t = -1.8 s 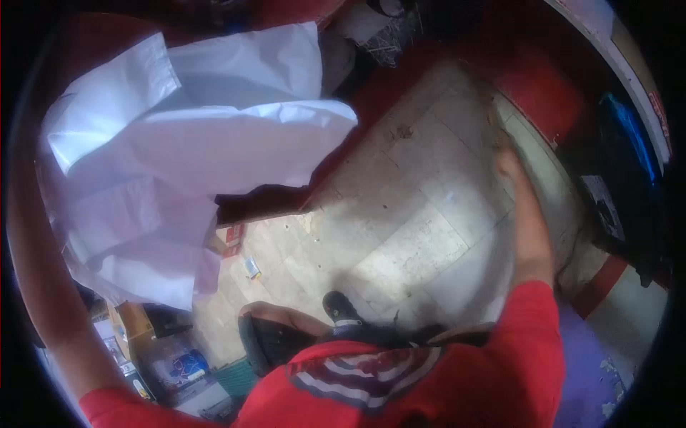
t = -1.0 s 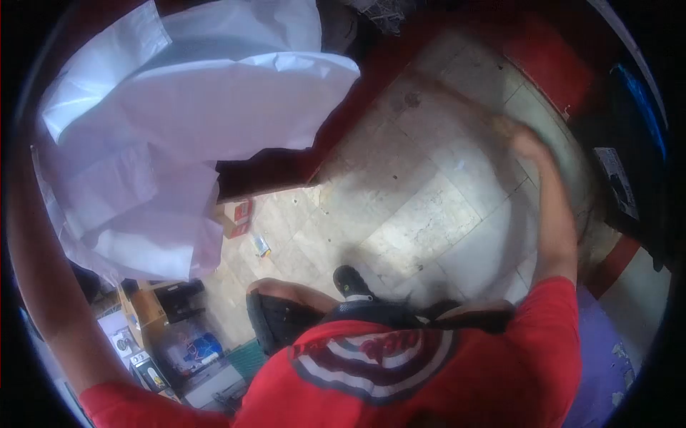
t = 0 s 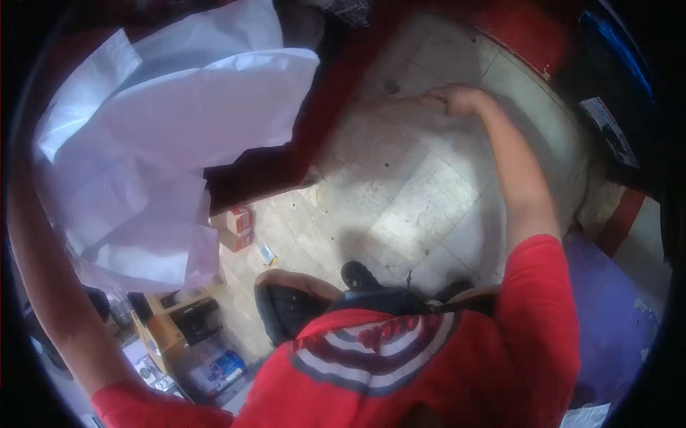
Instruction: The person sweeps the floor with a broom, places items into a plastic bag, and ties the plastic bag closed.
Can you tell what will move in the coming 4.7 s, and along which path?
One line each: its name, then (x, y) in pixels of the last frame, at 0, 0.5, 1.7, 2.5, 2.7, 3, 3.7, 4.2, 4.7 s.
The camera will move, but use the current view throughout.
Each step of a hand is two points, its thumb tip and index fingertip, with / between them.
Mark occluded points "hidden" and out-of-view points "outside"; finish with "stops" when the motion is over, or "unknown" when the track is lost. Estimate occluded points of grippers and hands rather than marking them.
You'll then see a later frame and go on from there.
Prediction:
broom with wooden handle: (391, 104) (397, 116) (463, 107) (385, 153) (387, 162) (383, 152) (358, 130) (359, 147) (380, 131)
white paper scrap: hidden hidden (318, 169) (295, 219) (288, 220) stops
right hand: (446, 125)/(425, 106) (449, 129)/(436, 107) (531, 209)/(534, 171) (457, 211)/(448, 188) (451, 218)/(449, 199) (421, 213)/(421, 196) (409, 141)/(392, 126) (400, 167)/(398, 154) (417, 166)/(417, 153)

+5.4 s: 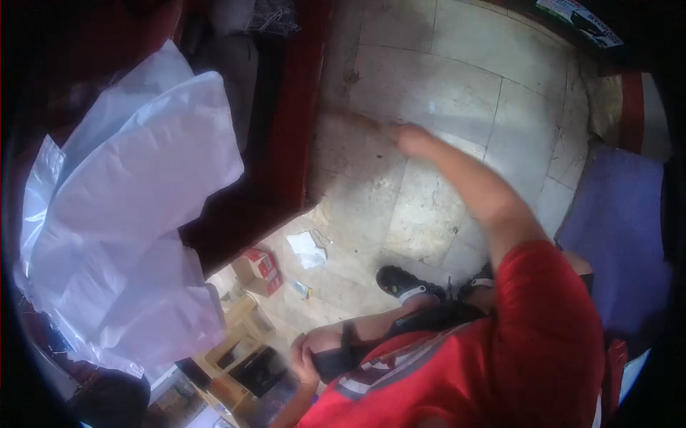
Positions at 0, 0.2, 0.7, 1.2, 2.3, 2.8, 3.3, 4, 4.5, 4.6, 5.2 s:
broom with wooden handle: (356, 120) (370, 114) (436, 49) (380, 97) (421, 47) (439, 78) (455, 66) (480, 47) (396, 149) (384, 229) (424, 266)
green clothespin: hidden hidden hidden hidden hidden (321, 198) (321, 198) (324, 196) (364, 270) (375, 301) (286, 425)
left hand: (308, 347)/(306, 338) (307, 343)/(306, 333) (305, 334)/(305, 322) (308, 339)/(306, 329) (308, 329)/(306, 318) (306, 324)/(306, 312) (336, 241)/(326, 225) (329, 206)/(326, 200) (361, 271)/(371, 259) (369, 299)/(383, 287) outside/(298, 414)
right hand: (400, 143)/(392, 133) (439, 126)/(423, 110) (512, 105)/(511, 93) (448, 100)/(425, 89) (446, 89)/(431, 65) (476, 116)/(461, 95) (500, 106)/(500, 85) (506, 84)/(498, 49) (462, 265)/(453, 219) (483, 366)/(484, 312) (471, 389)/(493, 358)

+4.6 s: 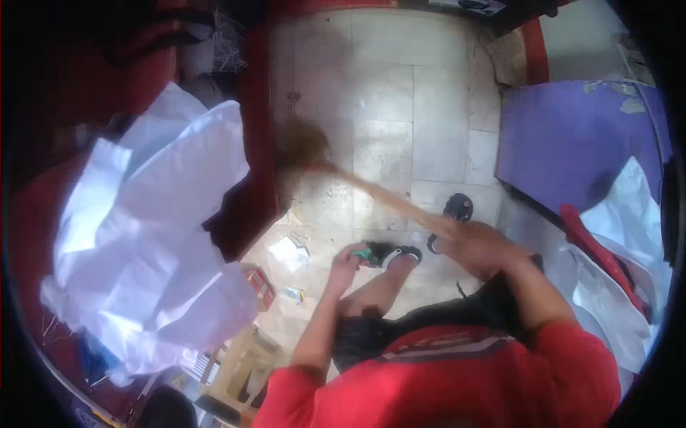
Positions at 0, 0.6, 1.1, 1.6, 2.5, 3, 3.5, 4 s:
broom with wooden handle: (354, 180) (386, 194) (469, 149) (516, 127) (555, 121) (557, 117) (345, 326) (434, 282)
green clothespin: (363, 255) (335, 381) (324, 393) (331, 393) (313, 390) (313, 398) outside hidden
left hand: (358, 256)/(365, 244) (344, 384)/(340, 367) (325, 399)/(325, 383) (336, 399)/(335, 387) (321, 395)/(316, 381) (324, 405)/(312, 391) outside unknown
right hand: (456, 247)/(438, 213) (459, 272)/(465, 248) (500, 220)/(500, 211) (536, 185)/(531, 197) (576, 246)/(569, 235) (594, 228)/(591, 240) (453, 327)/(457, 332) (490, 308)/(489, 309)

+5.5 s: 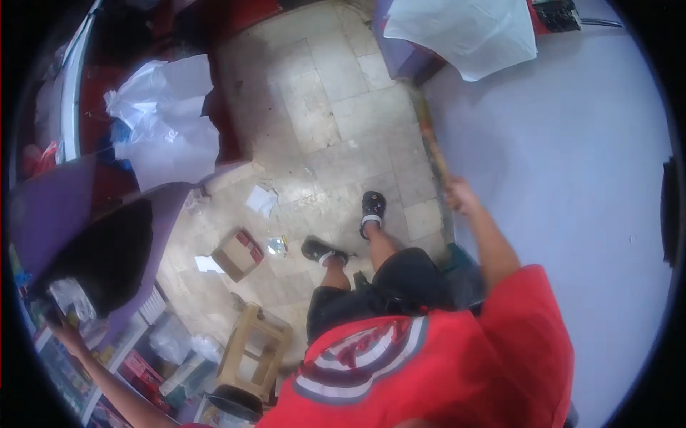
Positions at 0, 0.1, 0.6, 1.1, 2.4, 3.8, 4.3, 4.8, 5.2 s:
broom with wooden handle: (431, 141) (382, 156) (328, 102) (350, 176) (305, 294) hidden (262, 330) (365, 291) (272, 291)
left hand: (58, 310)/(50, 308) (56, 307)/(47, 304) (52, 302)/(41, 299) (48, 290)/(37, 289) (52, 288)/(35, 293) unknown
right hand: (450, 183)/(448, 187) (403, 204)/(401, 205) (350, 132)/(349, 137) (418, 249)/(418, 237) (348, 335)/(349, 321) unknown

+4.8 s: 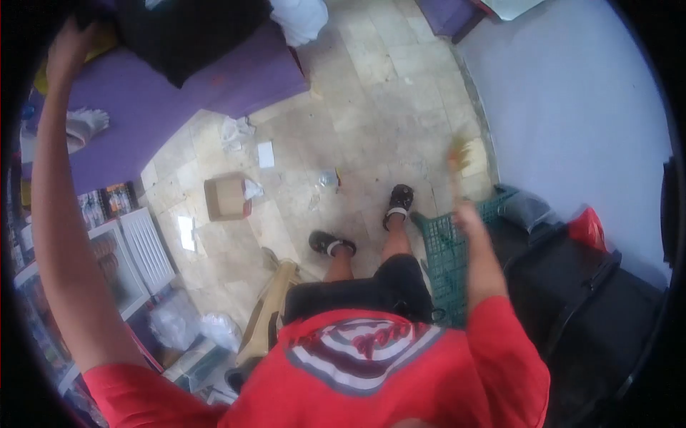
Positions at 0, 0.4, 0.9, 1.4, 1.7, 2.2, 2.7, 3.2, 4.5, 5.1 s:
broom with wooden handle: (459, 177) (380, 144) (429, 98) (523, 149) (401, 162) (500, 63) (440, 106) (519, 153) hidden hidden
right hand: (457, 210)/(455, 210) (447, 203)/(442, 188) (439, 144)/(438, 137) (529, 207)/(531, 199) (432, 211)/(433, 204) (505, 104)/(507, 100) (508, 144)/(503, 144) (556, 167)/(555, 168) unknown

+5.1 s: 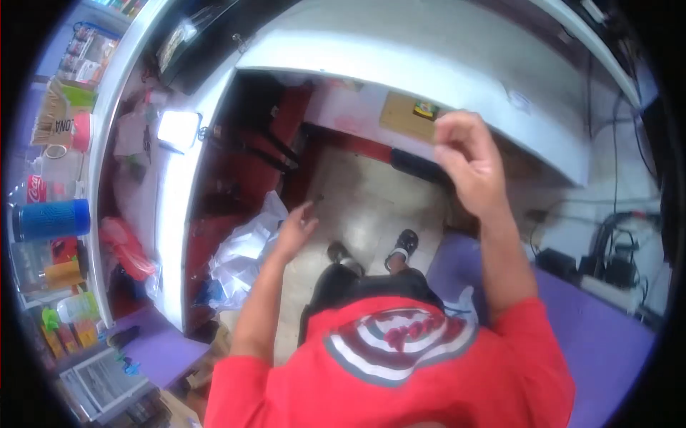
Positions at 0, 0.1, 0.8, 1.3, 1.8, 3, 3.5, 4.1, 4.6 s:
knotted white plastic bag: hidden hidden hidden hidden (277, 140) (504, 1) outside outside outside
left hand: (315, 219)/(310, 202) (302, 161)/(295, 150) (278, 78)/(271, 78) (264, 92)/(261, 91) (268, 161)/(263, 150) outside outside outside outside
right hand: (439, 155)/(442, 132) (443, 96)/(442, 84) (442, 82)/(445, 79) (445, 82)/(448, 79) (447, 85)/(449, 80) (545, 40)/(572, 3) unknown

